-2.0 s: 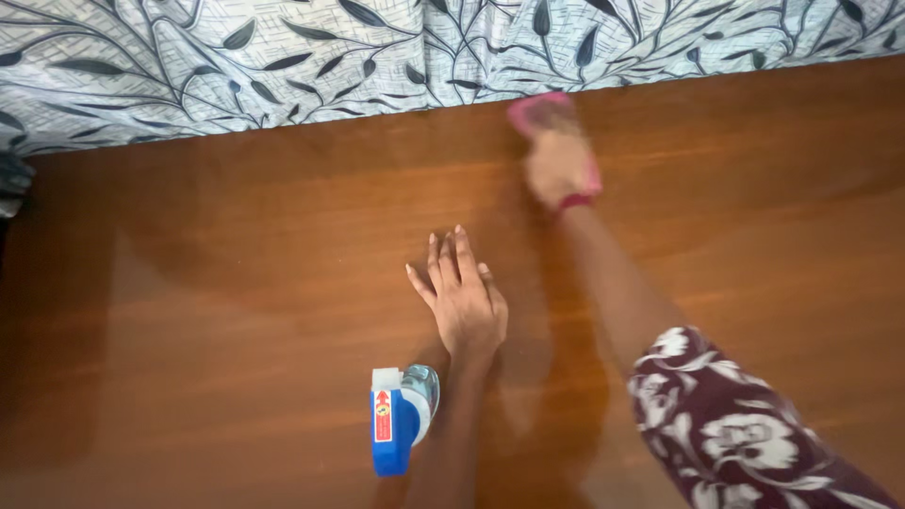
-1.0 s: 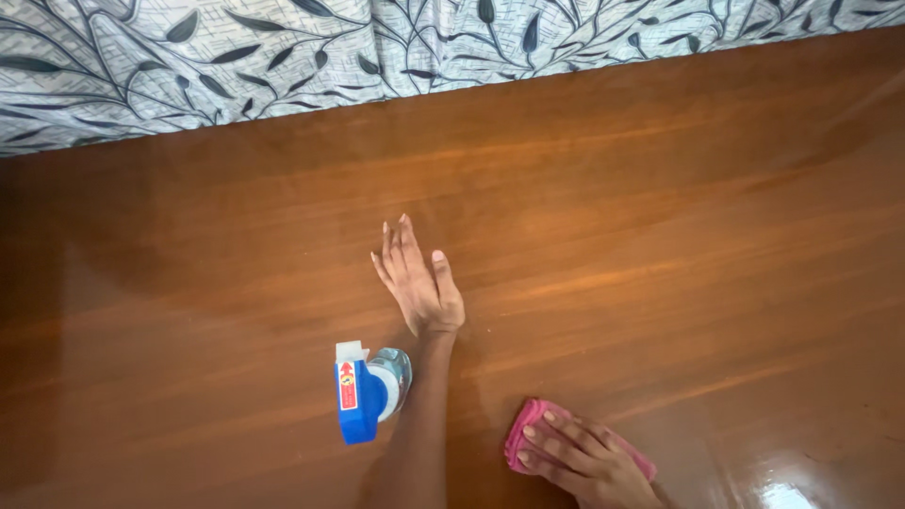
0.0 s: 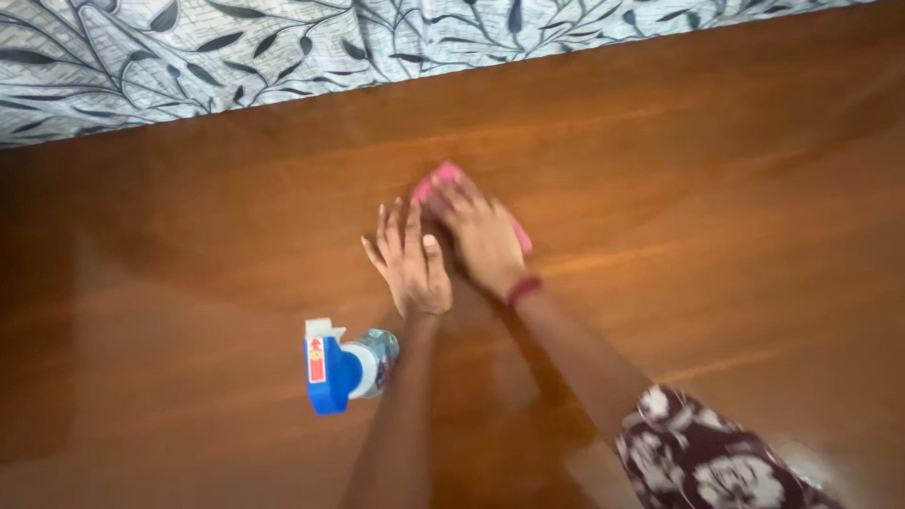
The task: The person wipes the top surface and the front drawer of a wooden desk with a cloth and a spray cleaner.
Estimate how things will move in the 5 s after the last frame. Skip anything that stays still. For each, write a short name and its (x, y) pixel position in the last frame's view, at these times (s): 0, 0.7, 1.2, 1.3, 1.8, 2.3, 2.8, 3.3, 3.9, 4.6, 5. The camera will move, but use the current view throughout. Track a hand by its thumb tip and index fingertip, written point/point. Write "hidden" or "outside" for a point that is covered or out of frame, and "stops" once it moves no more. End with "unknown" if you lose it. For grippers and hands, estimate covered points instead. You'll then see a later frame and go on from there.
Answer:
pink cleaning cloth: (470, 212) (609, 367) (636, 170) (635, 153) (613, 263) (687, 436) (529, 332) (476, 195) (480, 211) (566, 416) (634, 502)
left hand: (430, 236)/(415, 201) (466, 270)/(447, 230) (473, 283)/(451, 245) (474, 284)/(451, 246) (461, 284)/(440, 247) (472, 315)/(455, 277) (466, 323)/(439, 286) (462, 338)/(436, 301) (472, 359)/(448, 319) (488, 399)/(481, 357) (507, 420)/(506, 368)
right hand: (452, 228)/(426, 194) (617, 383)/(578, 355) (629, 177)/(605, 141) (628, 159)/(605, 122) (607, 280)/(575, 240) (675, 454)/(642, 413) (526, 356)/(479, 325) (468, 212)/(434, 180) (473, 227)/(439, 193) (550, 430)/(521, 389) outside/(585, 467)

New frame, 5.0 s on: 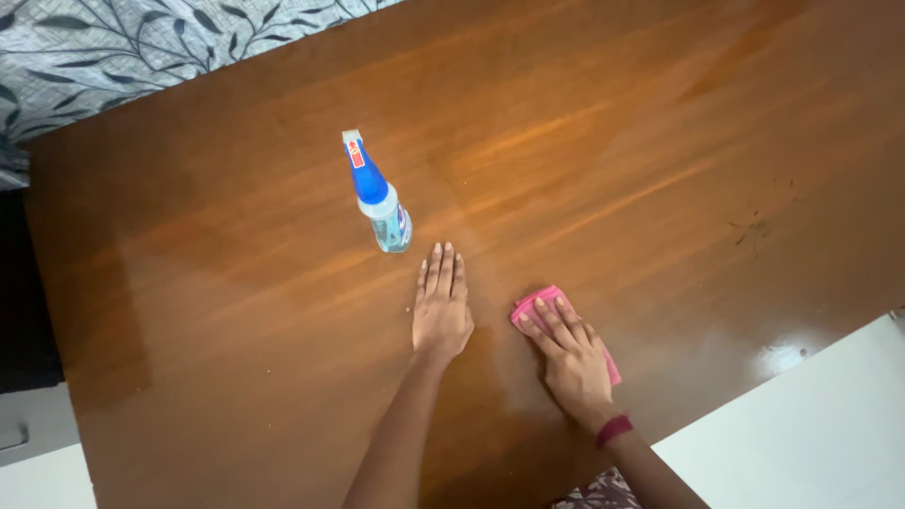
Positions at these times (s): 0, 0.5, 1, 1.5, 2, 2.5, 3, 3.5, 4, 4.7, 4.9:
pink cleaning cloth: (563, 336) (559, 266) (574, 256) (650, 288) (596, 345) (672, 337) (635, 357) (784, 340) (638, 367) (723, 346) (700, 357)
left hand: (460, 297)/(454, 254) (464, 309)/(459, 262) (474, 282)/(461, 245) (473, 284)/(462, 247) (471, 280)/(461, 245) (473, 282)/(461, 248) (484, 287)/(479, 254) (482, 296)/(479, 260) (479, 295)/(476, 260) stops
right hand: (550, 349)/(522, 316) (546, 278)/(521, 244) (572, 265)/(549, 229) (637, 297)/(626, 251) (593, 359)/(561, 327) (662, 355)/(643, 308) (638, 369)/(609, 340) (775, 352)/(765, 317) (635, 382)/(607, 341) (726, 364)/(699, 333) (696, 371)/(670, 330)

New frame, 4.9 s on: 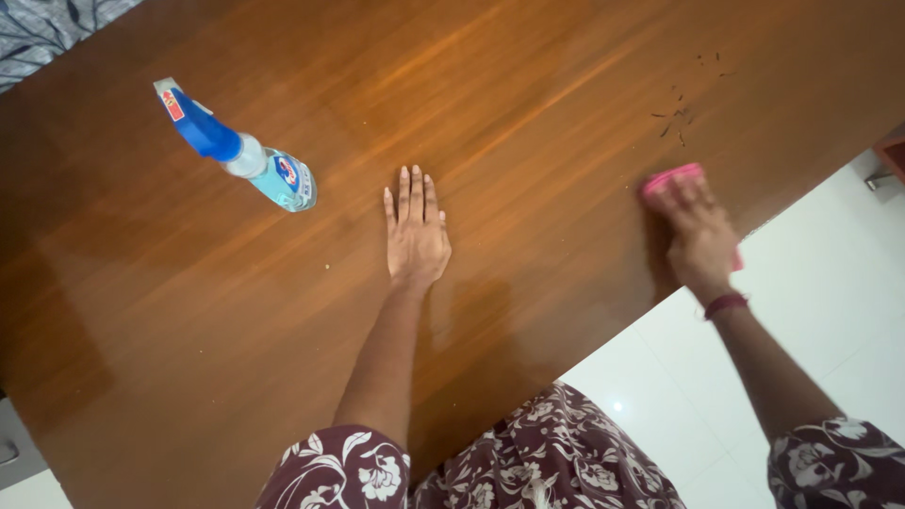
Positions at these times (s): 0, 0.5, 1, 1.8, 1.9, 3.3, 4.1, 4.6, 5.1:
pink cleaning cloth: (690, 215) (506, 279) (589, 239) (593, 241) (604, 196) (346, 40) (377, 175) (311, 141) (305, 94)
spray bottle with blue trigger head: (252, 158) (252, 158) (252, 158) (252, 158) (252, 158) (252, 158) (143, 214) (137, 231) (193, 211)
left hand: (440, 213)/(425, 175) (435, 216)/(418, 179) (427, 216)/(410, 182) (426, 206)/(407, 173) (426, 203)/(408, 169) (268, 187)/(152, 176) (123, 172)/(107, 177) (130, 182)/(118, 161) (175, 144)/(164, 126)
right hand: (687, 230)/(655, 193) (513, 303)/(464, 280) (591, 265)/(550, 249) (591, 262)/(553, 240) (600, 209)/(561, 184) (344, 68)/(291, 37) (389, 198)/(335, 174) (312, 100)/(288, 86) (306, 89)/(284, 42)

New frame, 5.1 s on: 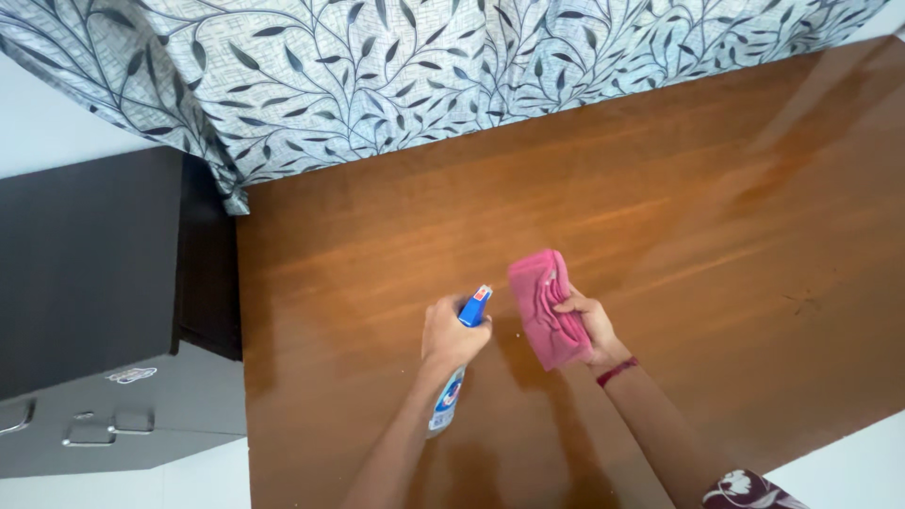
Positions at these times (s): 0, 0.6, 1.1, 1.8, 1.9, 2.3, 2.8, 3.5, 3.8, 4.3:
pink cleaning cloth: (549, 308) (530, 277) (522, 266) (526, 261) (528, 260) (517, 248) (509, 242) (535, 242) (532, 242) (565, 251)
spray bottle with blue trigger head: (457, 361) (475, 358) (471, 345) (465, 343) (466, 338) (464, 322) (460, 323) (341, 325) (288, 351) (247, 372)
left hand: (486, 318)/(474, 304) (493, 307)/(478, 300) (489, 294)/(476, 288) (487, 293)/(477, 289) (487, 291)/(477, 286) (485, 273)/(474, 269) (487, 268)/(472, 274) (348, 284)/(335, 287) (296, 310)/(265, 308) (388, 375)/(345, 381)
right hand: (558, 308)/(543, 274) (540, 274)/(520, 245) (533, 263)/(515, 234) (536, 259)/(517, 229) (538, 259)/(518, 227) (528, 248)/(508, 216) (520, 242)/(499, 210) (542, 238)/(523, 210) (538, 238)/(522, 212) (557, 242)/(549, 231)

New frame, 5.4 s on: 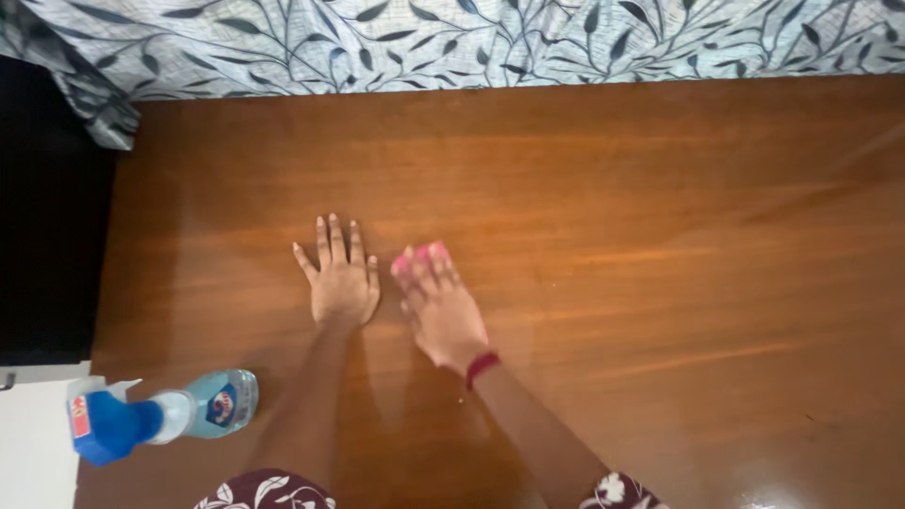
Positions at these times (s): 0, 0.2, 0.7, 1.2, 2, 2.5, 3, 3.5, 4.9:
pink cleaning cloth: (433, 287) (488, 336) (520, 203) (555, 352) (482, 381) (534, 151) (433, 331) (508, 133) (390, 130)
left hand: (372, 258)/(352, 224) (363, 252)/(346, 220) (360, 258)/(333, 228) (356, 256)/(333, 227) (345, 248)/(337, 229) (335, 248)/(318, 216) (326, 242)/(308, 210) (333, 249)/(315, 216) (287, 248)/(261, 207)
right hand: (416, 305)/(408, 267) (484, 351)/(458, 307) (505, 217)/(509, 179) (552, 367)/(525, 330) (490, 399)/(454, 358) (520, 169)/(506, 123) (442, 342)/(401, 312) (451, 144)/(436, 101) (387, 146)/(354, 119)

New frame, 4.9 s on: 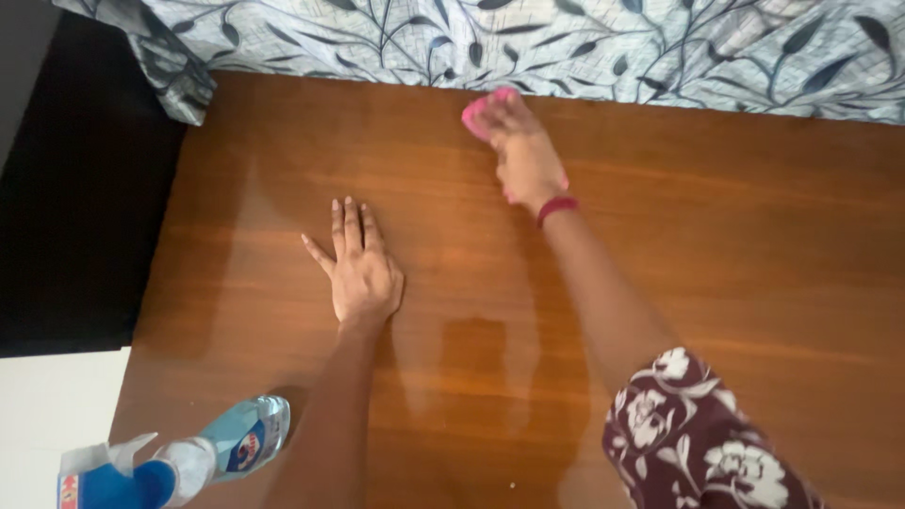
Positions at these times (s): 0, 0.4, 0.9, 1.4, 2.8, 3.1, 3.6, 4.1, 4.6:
pink cleaning cloth: (511, 141) (481, 397) (726, 198) (502, 317) (729, 500) outside (566, 447) outside outside
left hand: (382, 258)/(361, 210) (383, 250)/(363, 204) (393, 254)/(374, 207) (402, 250)/(383, 203) (490, 361)/(488, 320) (498, 398)/(501, 355) (498, 424)/(500, 375) (497, 419)/(501, 376) (478, 415)/(489, 369)
right hand: (504, 158)/(474, 123) (488, 415)/(439, 380) (707, 208)/(699, 160) (497, 347)/(462, 293) outside/(712, 465) outside/(830, 476) (547, 453)/(548, 399) outside outside

